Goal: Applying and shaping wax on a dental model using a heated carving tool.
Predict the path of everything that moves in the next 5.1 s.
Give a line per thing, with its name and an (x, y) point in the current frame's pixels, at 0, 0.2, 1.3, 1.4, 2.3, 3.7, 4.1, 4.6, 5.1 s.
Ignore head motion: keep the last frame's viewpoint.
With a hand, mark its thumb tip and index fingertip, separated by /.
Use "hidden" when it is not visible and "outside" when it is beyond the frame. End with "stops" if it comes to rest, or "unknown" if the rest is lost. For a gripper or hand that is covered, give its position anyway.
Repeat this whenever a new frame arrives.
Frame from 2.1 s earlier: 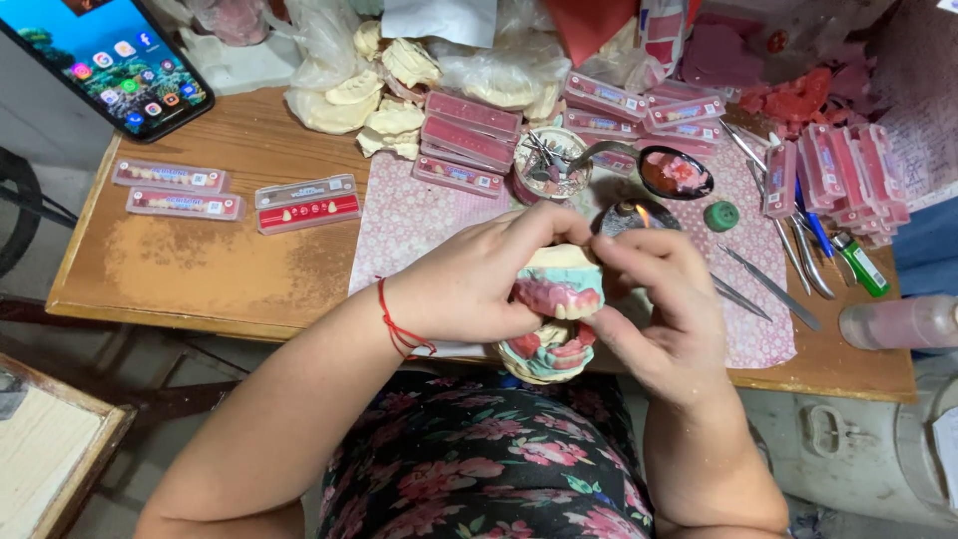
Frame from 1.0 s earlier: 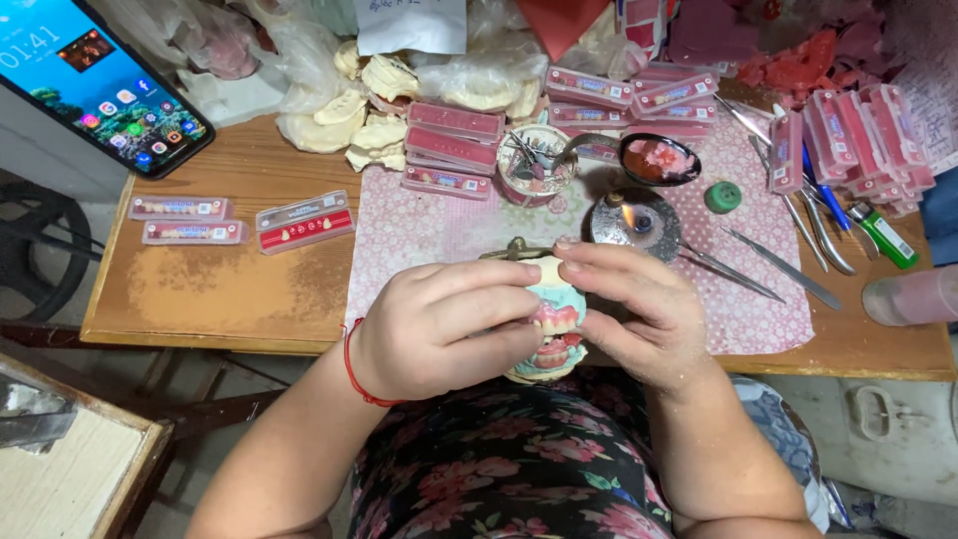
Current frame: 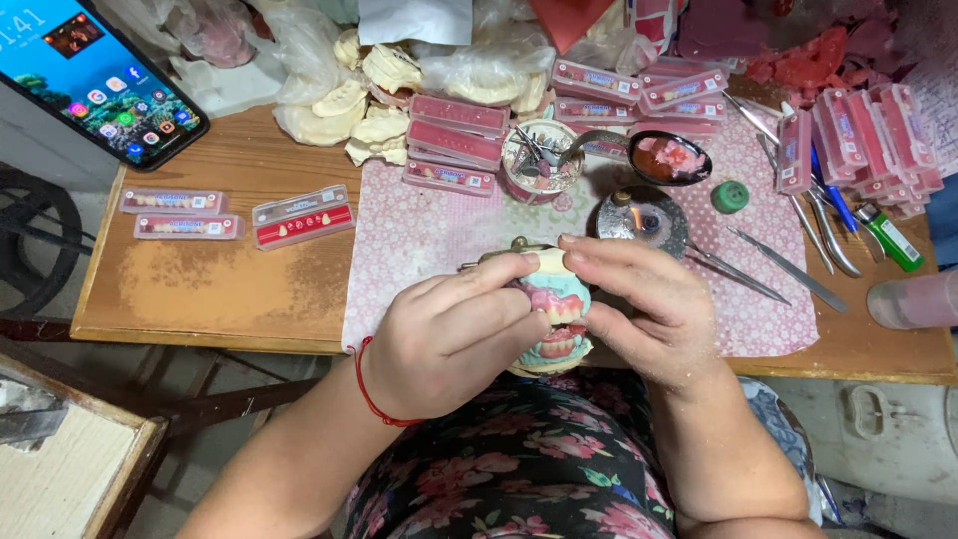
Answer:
dental model on hinged articulator: (549, 311) (549, 315) (546, 320) (546, 323) (544, 334) (558, 310) (576, 293) (583, 299) (582, 300)
metal wax carving tool: (737, 274) (737, 274) (737, 274) (737, 274) (737, 274) (762, 283) (789, 235) (778, 225) (738, 281)
left hand: (535, 322)/(546, 325) (535, 322)/(535, 326) (540, 416)/(539, 261) (545, 403)/(540, 267) (546, 384)/(547, 290) (551, 292)/(579, 240) (554, 281)/(564, 215) (554, 285)/(563, 221) (560, 299)/(561, 221)
right hand: (584, 310)/(572, 264) (583, 313)/(573, 267) (595, 366)/(577, 265) (583, 402)/(576, 272) (568, 387)/(574, 291) (726, 277)/(747, 258) (786, 228)/(771, 217) (781, 218)/(755, 204) (757, 282)/(731, 268)

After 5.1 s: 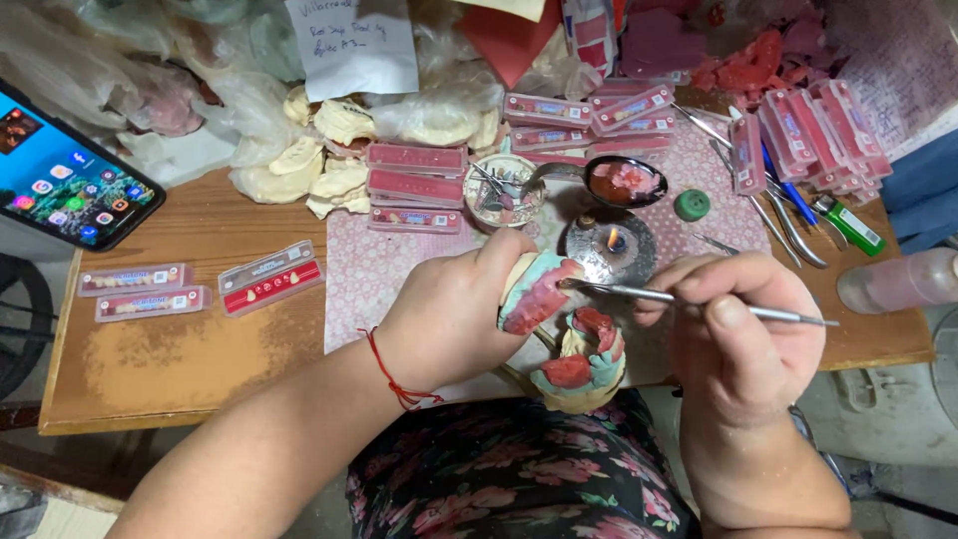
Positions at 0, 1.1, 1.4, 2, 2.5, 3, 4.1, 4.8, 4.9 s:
metal wax carving tool: (699, 304) (726, 228) (730, 232) (700, 320) (690, 349) (697, 352) (672, 352) (683, 336) (726, 304)
right hand: (717, 305)/(691, 291) (731, 216)/(713, 215) (740, 225)/(726, 219) (721, 324)/(699, 307) (698, 346)/(681, 339) (695, 354)/(681, 347) (676, 351)/(657, 340) (686, 340)/(670, 325) (726, 309)/(713, 291)

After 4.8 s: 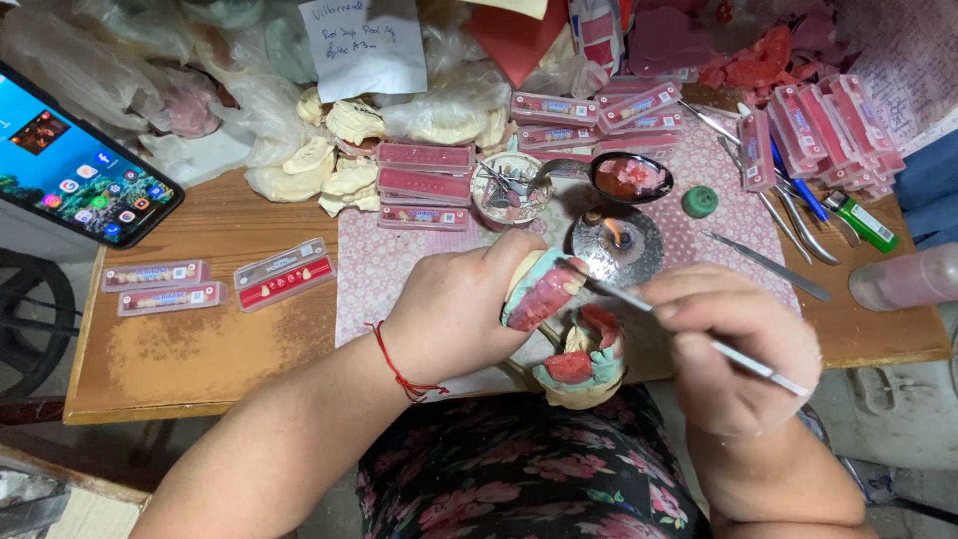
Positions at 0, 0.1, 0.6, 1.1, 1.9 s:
dental model on hinged articulator: (563, 326) (563, 325) (554, 322) (537, 317) (543, 317)
metal wax carving tool: (684, 326) (727, 295) (755, 236) (742, 252) (724, 282)
left hand: (544, 317)/(538, 250) (538, 320)/(538, 246) (525, 308)/(535, 243) (516, 301)/(538, 237) (533, 301)/(546, 244)
right hand: (688, 332)/(673, 317) (728, 301)/(716, 284) (753, 229)/(751, 226) (742, 309)/(735, 239) (586, 384)/(612, 278)

